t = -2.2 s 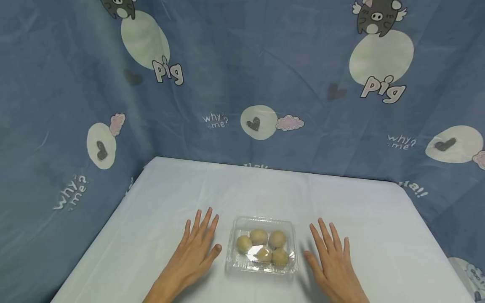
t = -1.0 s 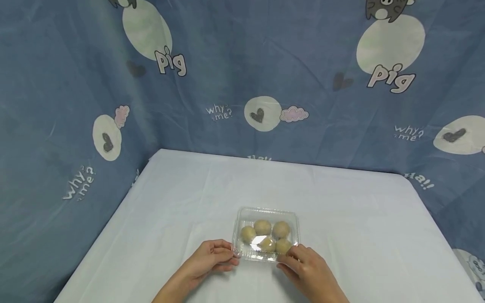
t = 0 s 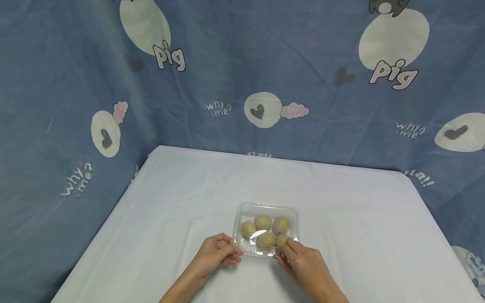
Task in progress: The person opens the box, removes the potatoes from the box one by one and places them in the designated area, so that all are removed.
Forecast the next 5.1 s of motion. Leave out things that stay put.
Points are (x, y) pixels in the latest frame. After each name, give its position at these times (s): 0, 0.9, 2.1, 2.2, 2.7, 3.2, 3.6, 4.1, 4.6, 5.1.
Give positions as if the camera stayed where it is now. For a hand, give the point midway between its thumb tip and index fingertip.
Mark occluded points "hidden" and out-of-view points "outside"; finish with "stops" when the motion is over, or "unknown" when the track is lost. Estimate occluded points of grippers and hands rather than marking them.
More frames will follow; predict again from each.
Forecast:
clear plastic clamshell box: (266, 231) (266, 229) (268, 227) (268, 226) (271, 225) (271, 225) (268, 219) stops
left hand: (228, 246) (229, 246) (233, 242) (234, 242) (234, 245) (235, 241) (234, 235) (234, 232) (233, 226) (233, 226)
right hand: (270, 255) (271, 251) (272, 248) (273, 247) (283, 235) (283, 223) (289, 226) (291, 230) (280, 235) (275, 233)

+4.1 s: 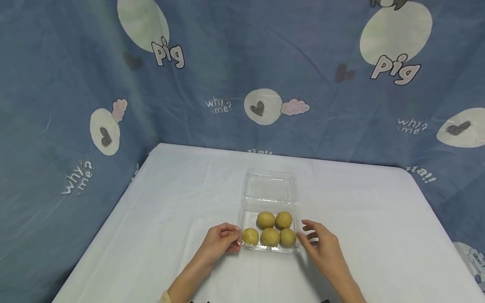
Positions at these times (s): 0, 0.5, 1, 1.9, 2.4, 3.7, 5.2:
right hand: (292, 228) (281, 232) (275, 230) (275, 238) (274, 238) (272, 236) (274, 227)

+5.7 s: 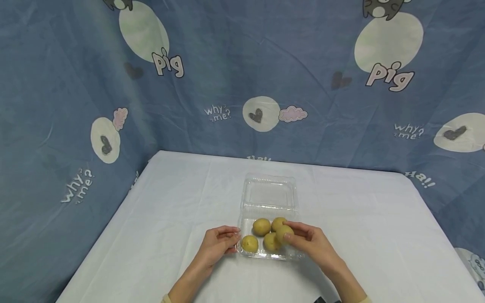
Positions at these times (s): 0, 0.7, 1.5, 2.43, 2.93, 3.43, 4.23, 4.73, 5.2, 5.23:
small yellow potato: (284, 235) (292, 232) (299, 229) (308, 225) (317, 226) (318, 225) (321, 226) (323, 227) stops
right hand: (278, 228) (284, 225) (291, 223) (301, 219) (309, 218) (311, 219) (314, 219) (316, 220) stops

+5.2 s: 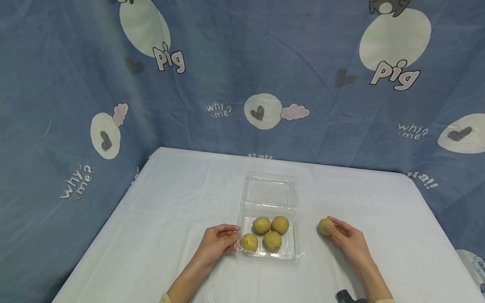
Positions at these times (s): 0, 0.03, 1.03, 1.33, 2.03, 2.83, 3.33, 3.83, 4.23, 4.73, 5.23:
small yellow potato: (326, 227) (327, 227) (330, 225) (330, 225) (334, 223) (337, 224) (339, 223) stops
right hand: (319, 220) (319, 220) (321, 218) (322, 217) (327, 217) (330, 217) (336, 217) (345, 215) (325, 225) (308, 231) (289, 234)

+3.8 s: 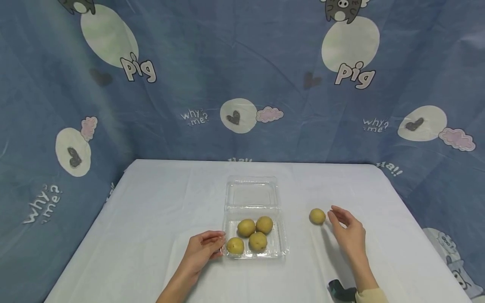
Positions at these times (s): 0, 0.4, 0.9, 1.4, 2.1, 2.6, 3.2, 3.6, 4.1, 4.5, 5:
right hand: (322, 209) (304, 220) (288, 228) (271, 233) (254, 235) (253, 235) (248, 238) (245, 239) (246, 239) (247, 239) (248, 235)

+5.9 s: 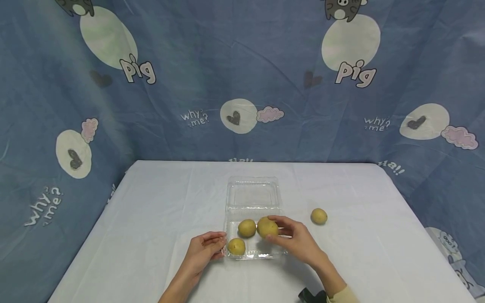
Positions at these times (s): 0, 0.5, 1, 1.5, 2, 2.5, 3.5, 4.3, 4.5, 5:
small yellow potato: (268, 230) (275, 229) (281, 228) (286, 228) (295, 228) (300, 228) (307, 228) (313, 231) stops
right hand: (260, 227) (267, 226) (272, 225) (278, 225) (287, 225) (291, 225) (298, 225) (304, 227) (306, 227) (309, 226)

